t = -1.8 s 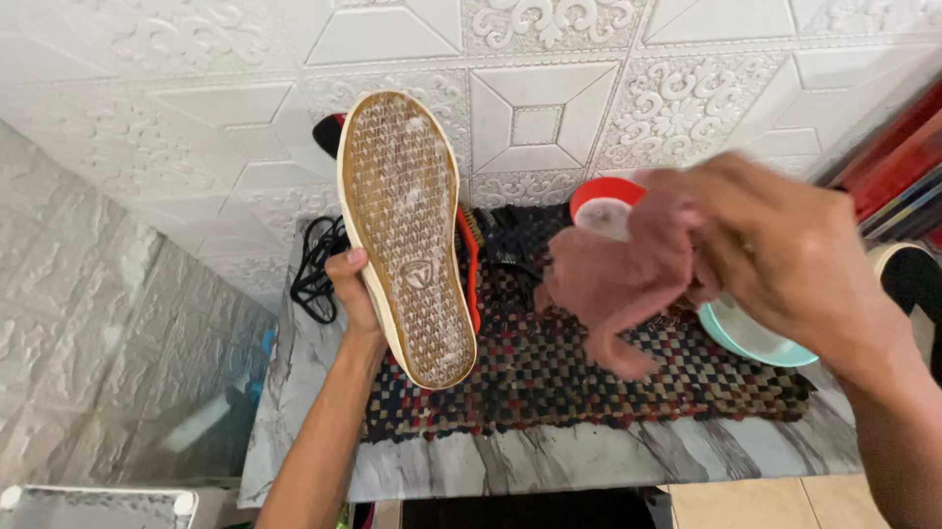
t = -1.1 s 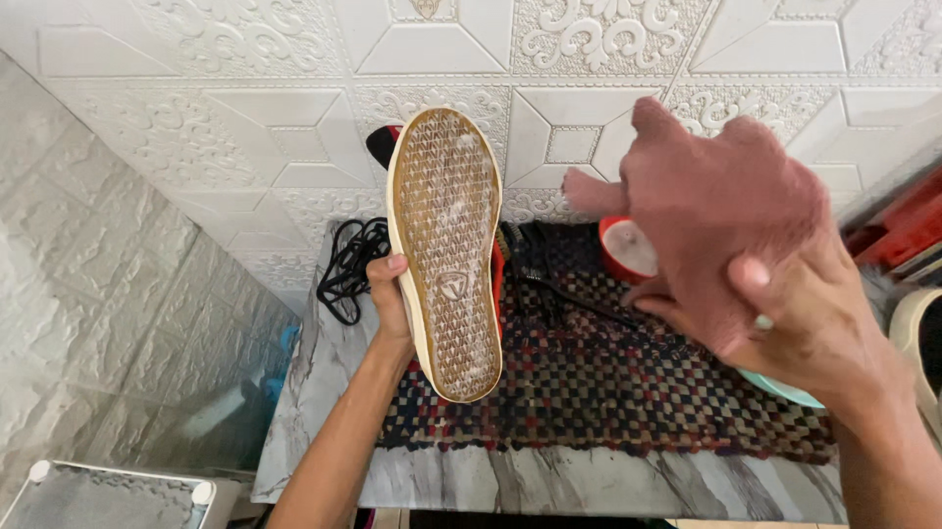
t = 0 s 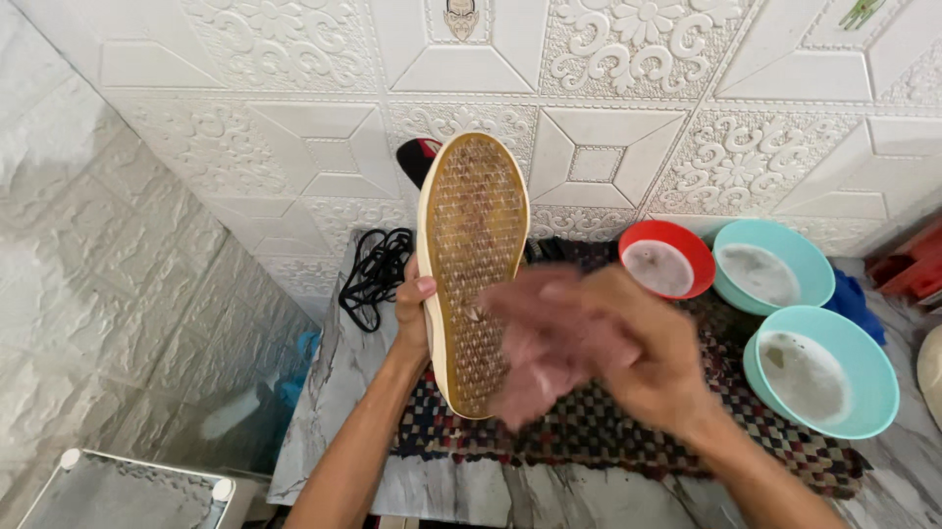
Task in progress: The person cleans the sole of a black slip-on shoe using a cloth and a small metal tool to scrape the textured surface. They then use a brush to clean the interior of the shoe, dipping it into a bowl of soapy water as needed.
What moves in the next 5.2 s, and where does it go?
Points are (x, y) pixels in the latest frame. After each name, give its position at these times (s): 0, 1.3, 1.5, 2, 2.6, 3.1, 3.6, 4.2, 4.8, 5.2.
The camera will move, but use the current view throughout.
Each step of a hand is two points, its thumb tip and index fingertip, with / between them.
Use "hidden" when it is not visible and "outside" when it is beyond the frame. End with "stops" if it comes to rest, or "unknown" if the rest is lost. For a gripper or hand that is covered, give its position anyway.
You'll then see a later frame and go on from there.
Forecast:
black shoe with gum sole: (471, 272) (497, 304) (475, 303) (448, 273) (484, 292) (492, 292) (499, 294) (493, 309) (481, 305) (475, 300)
dusty pink cloth: (552, 341) (569, 177) (481, 227) (502, 426) (487, 364) (484, 434) (518, 350) (552, 221) (507, 211) (483, 339)
left hand: (437, 290)/(459, 252) (469, 312)/(470, 235) (441, 300)/(457, 246) (418, 286)/(438, 237) (442, 281)/(471, 257) (466, 297)/(470, 235) (485, 316)/(468, 229) (465, 327)/(452, 236) (467, 327)/(436, 223) (448, 314)/(435, 226)
right hand: (602, 344)/(558, 303) (580, 235)/(580, 108) (532, 268)/(464, 233) (527, 468)/(491, 444) (510, 394)/(491, 386) (518, 491)/(471, 492) (545, 382)/(511, 367) (549, 225)/(556, 158) (518, 214)/(490, 170) (515, 366)/(460, 354)

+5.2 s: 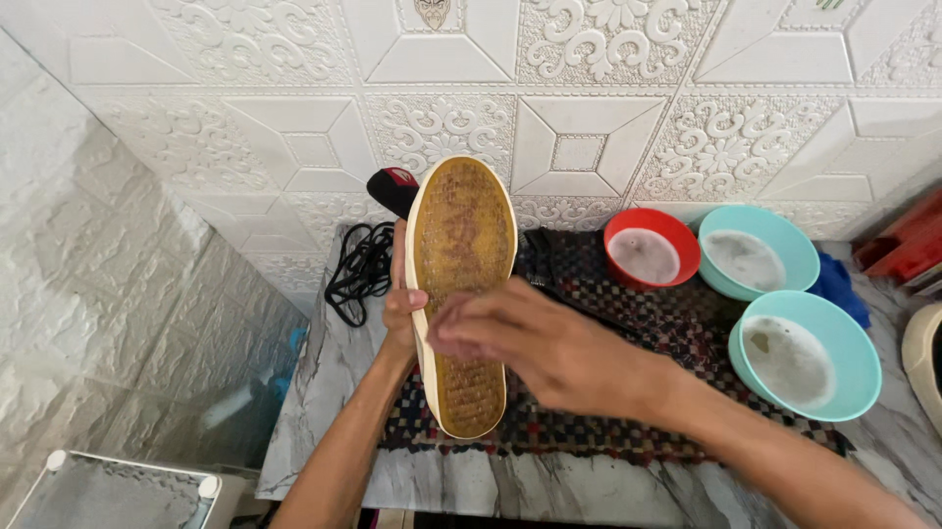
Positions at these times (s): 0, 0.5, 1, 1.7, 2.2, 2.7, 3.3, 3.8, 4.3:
black shoe with gum sole: (459, 287) (449, 295) (434, 272) (409, 260) (406, 265) (446, 275) (474, 296) (455, 287) (405, 256)
dusty pink cloth: (459, 326) (443, 238) (509, 334) (523, 360) (480, 404) (460, 359) (497, 218) (513, 278) (426, 376)
left hand: (431, 300)/(418, 212) (417, 296)/(446, 221) (399, 275)/(395, 214) (368, 266)/(346, 208) (368, 272)/(357, 231) (421, 285)/(397, 231) (452, 315)/(430, 224) (424, 294)/(408, 221) (363, 271)/(353, 217)
right hand: (493, 353)/(436, 342) (472, 274)/(436, 259) (544, 339)/(509, 305) (560, 356)/(508, 302) (495, 422)/(451, 395) (474, 379)/(454, 359) (499, 206)/(498, 169) (519, 270)/(488, 240) (439, 427)/(407, 408)

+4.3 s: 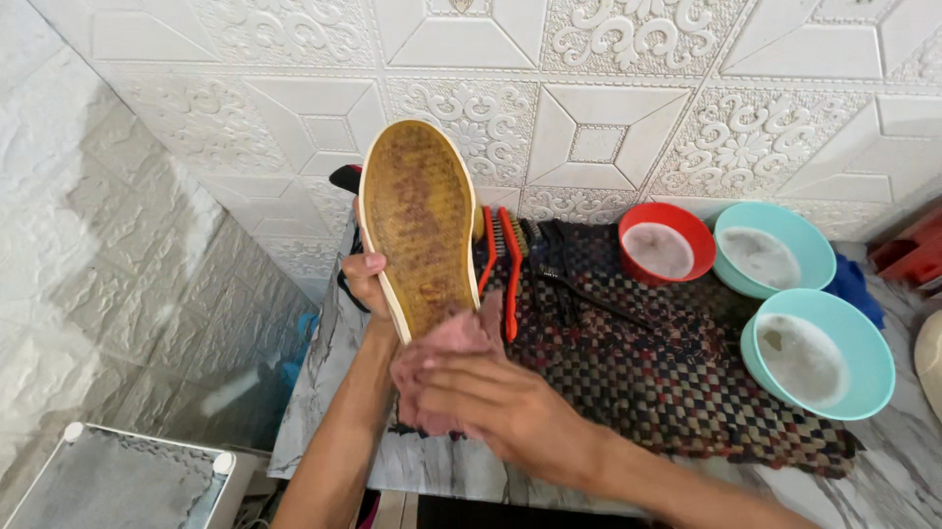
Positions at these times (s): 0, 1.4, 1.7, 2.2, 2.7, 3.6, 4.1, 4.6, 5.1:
black shoe with gum sole: (422, 250) (482, 259) (537, 246) (571, 248) (589, 237) (575, 233) (520, 248) (515, 244) (517, 229)
dusty pink cloth: (442, 370) (901, 289) stops
left hand: (380, 264)/(372, 210) (476, 256)/(416, 211) (547, 259)/(504, 182) (620, 282)/(614, 255) (609, 301)/(639, 289) (576, 300)/(572, 249) (517, 245)/(546, 213) (555, 256)/(540, 213) (487, 245)/(512, 205)
right hand: (454, 421)/(422, 401) (584, 346)/(599, 245) (532, 363)/(592, 246) (617, 313)/(623, 247) (634, 299)/(640, 244) (590, 332)/(639, 265) (651, 274)/(676, 173) (559, 325)/(564, 209) (536, 432)/(542, 286)

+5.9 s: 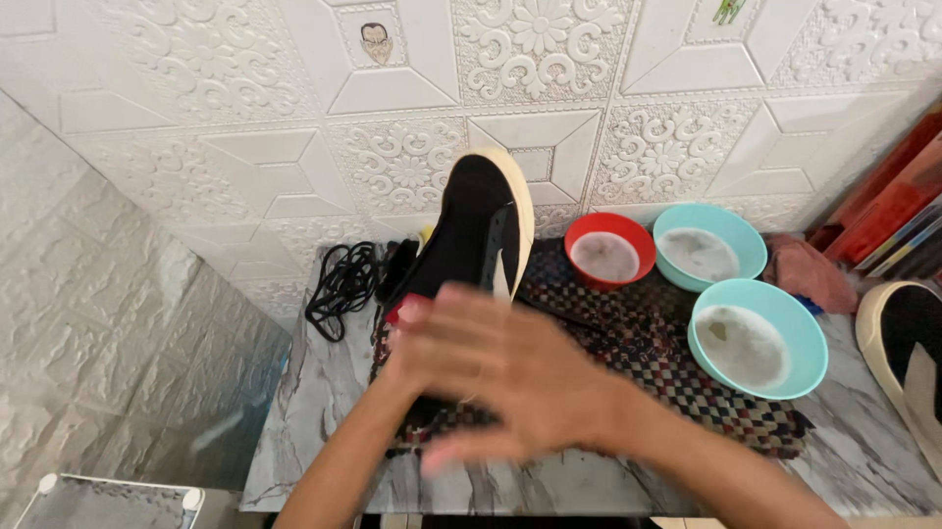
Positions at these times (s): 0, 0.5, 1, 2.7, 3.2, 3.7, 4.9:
black shoe with gum sole: (471, 250) (459, 292) (444, 278) (396, 267) (376, 265) (442, 257) (441, 264)
left hand: (460, 313)/(439, 261) (479, 279)/(463, 234) (466, 279)/(447, 243) (405, 269)/(400, 241) (391, 303)/(415, 283) (376, 308)/(407, 268) (414, 339)/(411, 322)
right hand: (441, 457)/(403, 361) (477, 301)/(464, 215) (439, 378)/(420, 287) (412, 401)/(405, 327) (399, 401)/(383, 322) (533, 257)/(541, 197) (549, 284)/(521, 323)

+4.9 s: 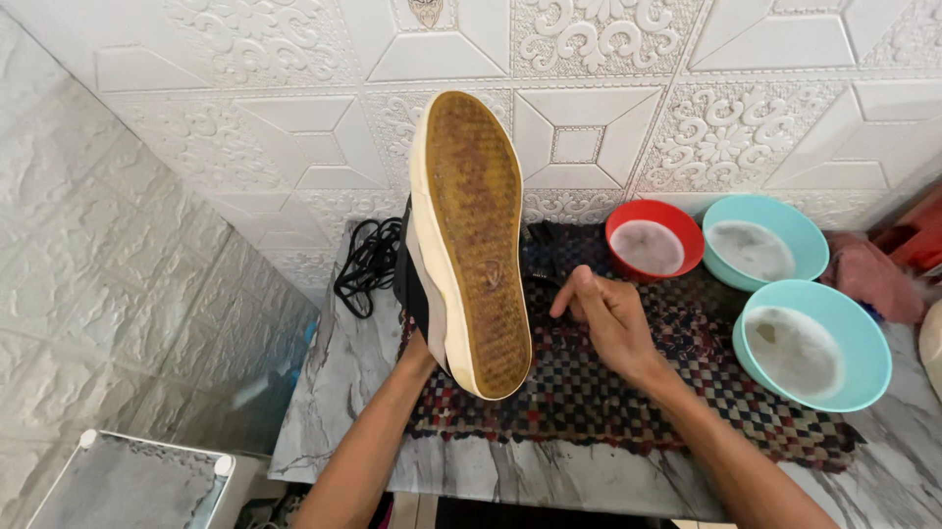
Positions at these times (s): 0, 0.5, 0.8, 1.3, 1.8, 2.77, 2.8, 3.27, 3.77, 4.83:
black shoe with gum sole: (467, 247) (479, 265) (439, 243) (512, 236) (488, 224) (424, 250) (424, 247) (396, 252) (377, 242) hidden
left hand: (436, 323)/(433, 305) (473, 309)/(454, 296) (487, 316)/(462, 303) (478, 316)/(496, 259) (519, 290)/(486, 224) (361, 261)/(396, 185) (360, 263)/(395, 186) (339, 260)/(382, 207) (322, 243)/(345, 201) unknown
right hand: (586, 277)/(552, 316) (593, 289)/(550, 306) (576, 307)/(562, 266) (505, 374)/(549, 271) (501, 378)/(562, 264) (873, 419)/(855, 391) (870, 419)/(855, 391) (916, 426)/(908, 412) (858, 437)/(847, 421) outside

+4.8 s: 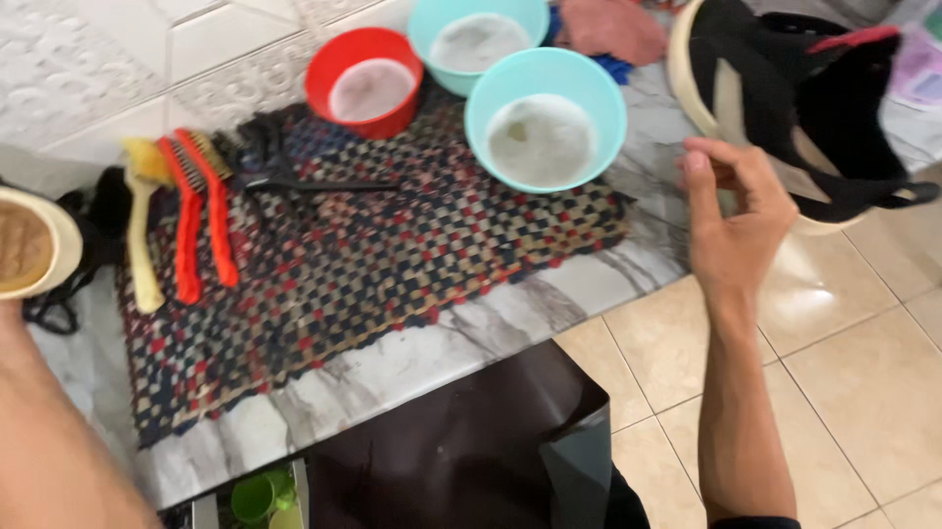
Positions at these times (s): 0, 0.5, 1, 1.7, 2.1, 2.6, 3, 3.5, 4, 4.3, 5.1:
black shoe with gum sole: hidden outside outside (37, 170) (7, 175) outside outside outside (25, 179) outside outside
small thin metal tool: hidden (614, 194) (467, 206) (134, 232) (142, 214) (128, 218) (141, 224) (59, 207) outside (48, 149) outside
right hand: (688, 163)/(680, 153) (634, 212)/(629, 202) (407, 196)/(385, 179) (174, 235)/(139, 230) (174, 221)/(149, 214) (169, 222)/(143, 216) (166, 225)/(144, 216) (43, 111)/(28, 104) (4, 184)/outside (96, 160)/(79, 150) outside

